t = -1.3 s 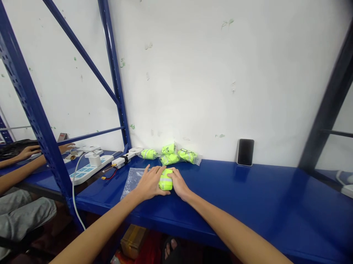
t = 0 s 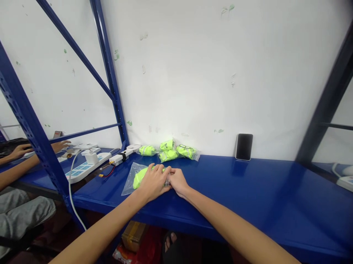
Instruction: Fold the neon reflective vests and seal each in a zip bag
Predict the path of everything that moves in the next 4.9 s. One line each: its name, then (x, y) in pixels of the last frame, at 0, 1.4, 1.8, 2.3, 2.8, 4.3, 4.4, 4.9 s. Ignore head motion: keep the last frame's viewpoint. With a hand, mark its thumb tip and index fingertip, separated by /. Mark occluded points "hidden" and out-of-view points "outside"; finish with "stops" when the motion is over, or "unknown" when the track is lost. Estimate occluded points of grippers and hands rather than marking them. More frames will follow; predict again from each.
neon yellow reflective vest: (142, 177) (141, 194) (141, 195) (141, 189) stops
clear plastic zip bag: (143, 180) (144, 191) (144, 192) (142, 188) (143, 186) (144, 187) stops
left hand: (170, 185)/(171, 170) (158, 171)/(156, 179) (159, 172)/(156, 179) (156, 163)/(155, 168) (155, 160)/(153, 166) (158, 164)/(157, 168) (159, 165)/(158, 168) (160, 166)/(160, 172)
right hand: (163, 175)/(163, 176) (158, 181)/(159, 178) (159, 179)/(166, 165) (157, 179)/(156, 181) (159, 174)/(159, 178) (162, 173)/(161, 177) stops

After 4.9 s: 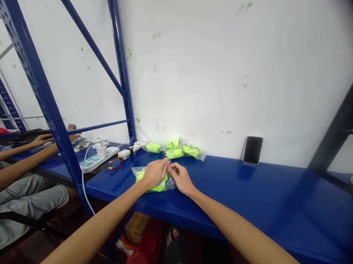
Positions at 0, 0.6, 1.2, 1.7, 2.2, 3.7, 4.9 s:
neon yellow reflective vest: (152, 182) (151, 181) (150, 179) (148, 188) (147, 189) (150, 206) (154, 175)
clear plastic zip bag: (153, 180) (152, 179) (151, 178) (148, 186) (146, 189) (148, 208) (157, 176)
left hand: (168, 163)/(167, 168) (167, 162)/(166, 167) (165, 162)/(163, 163) (161, 169)/(165, 171) (158, 167)/(161, 165) (166, 168)/(157, 174) (172, 171)/(168, 176)
right hand: (169, 169)/(168, 172) (168, 172)/(168, 174) (168, 173)/(167, 176) (166, 174)/(165, 175) (166, 173)/(166, 174) (165, 182)/(164, 184) (170, 171)/(171, 174)

